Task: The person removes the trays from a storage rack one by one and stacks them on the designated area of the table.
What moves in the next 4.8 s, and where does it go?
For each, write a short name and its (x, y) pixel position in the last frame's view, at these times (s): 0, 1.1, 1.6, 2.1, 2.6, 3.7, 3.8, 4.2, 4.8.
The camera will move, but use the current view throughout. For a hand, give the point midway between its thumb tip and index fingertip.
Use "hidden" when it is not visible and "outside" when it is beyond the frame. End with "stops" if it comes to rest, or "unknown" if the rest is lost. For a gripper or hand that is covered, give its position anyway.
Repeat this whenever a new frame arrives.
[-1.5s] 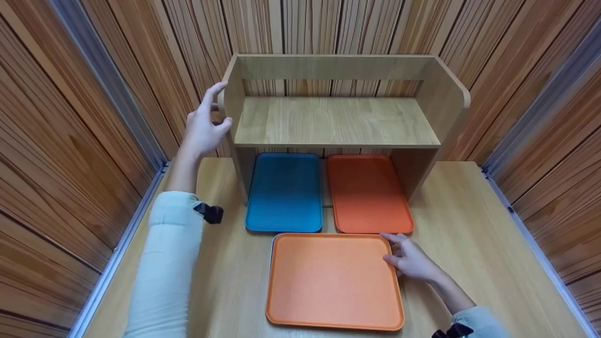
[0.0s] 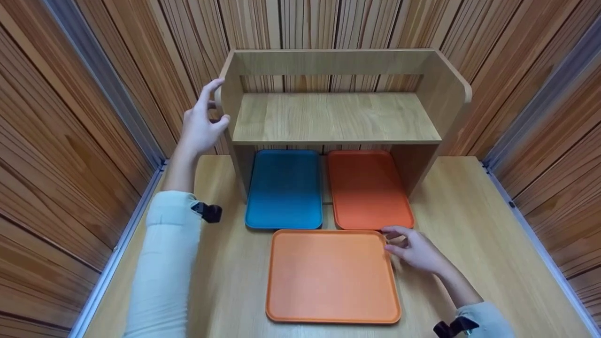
right hand: (386, 241) (414, 215) (413, 213) (402, 216) (402, 217) (403, 213) (403, 212) (409, 206) (413, 201)

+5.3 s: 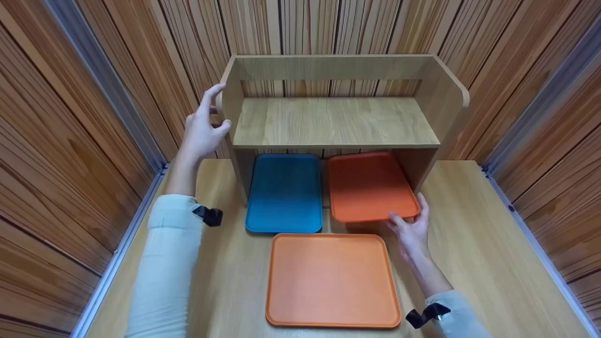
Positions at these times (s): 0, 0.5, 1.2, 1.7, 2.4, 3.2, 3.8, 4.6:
red-orange tray: (371, 186) (373, 188) (374, 188) (375, 190) (371, 191) (369, 192) (362, 194) (361, 195)
right hand: (410, 203) (415, 208) (417, 210) (418, 212) (419, 212) (424, 210) (421, 206) (420, 205)

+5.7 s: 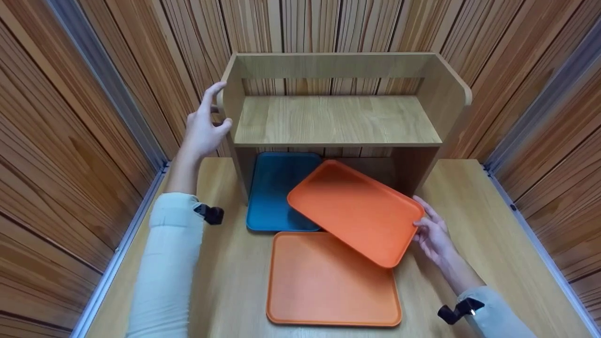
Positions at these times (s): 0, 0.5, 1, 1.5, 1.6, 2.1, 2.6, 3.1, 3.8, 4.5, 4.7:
red-orange tray: (357, 211) (356, 223) (350, 235) (346, 243) (345, 245) (345, 255) (345, 265) (344, 271) (340, 275) (337, 274) (335, 274)
right hand: (418, 208) (419, 213) (412, 218) (406, 219) (404, 220) (401, 224) (399, 230) (397, 234) (391, 240) (387, 238) (386, 239)

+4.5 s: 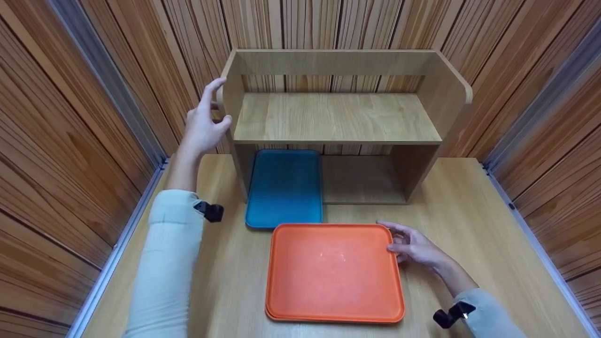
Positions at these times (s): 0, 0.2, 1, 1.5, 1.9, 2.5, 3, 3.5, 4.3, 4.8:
right hand: (386, 236) (385, 236) (382, 241) (383, 240) (386, 232) (379, 219) (368, 213) (351, 208) (330, 200) (328, 200)

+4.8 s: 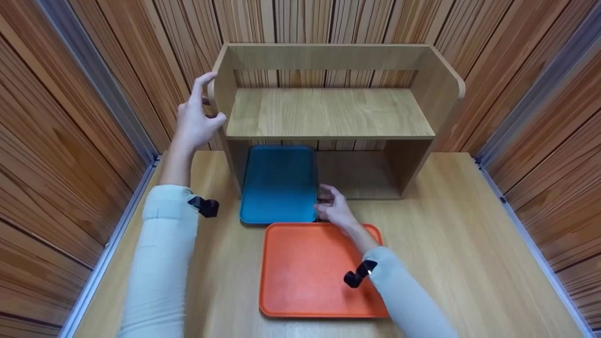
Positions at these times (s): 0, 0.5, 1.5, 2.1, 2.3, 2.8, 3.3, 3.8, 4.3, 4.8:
blue tray: (280, 184) (279, 184) (280, 184) (281, 183) (283, 182) (285, 184) (288, 184) (294, 184) (298, 181) (304, 180)
right hand: (323, 196) (317, 197) (317, 201) (320, 197) (322, 195) (324, 195) (327, 194) (329, 193) (337, 191) (349, 187)

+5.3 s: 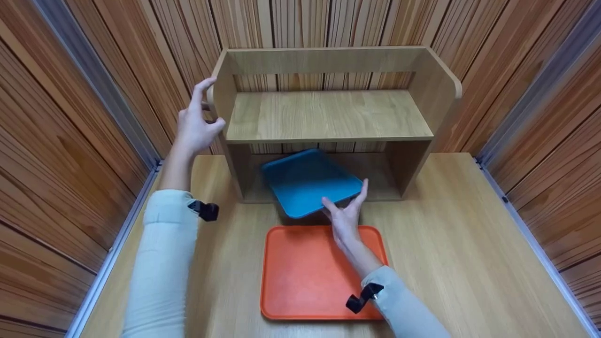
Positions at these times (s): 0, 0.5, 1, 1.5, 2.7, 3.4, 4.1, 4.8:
blue tray: (309, 183) (311, 185) (312, 185) (314, 185) (315, 185) (319, 188) (326, 197) (332, 206)
right hand: (351, 189) (351, 191) (355, 192) (360, 188) (370, 187) (379, 191) (390, 198) (397, 201)

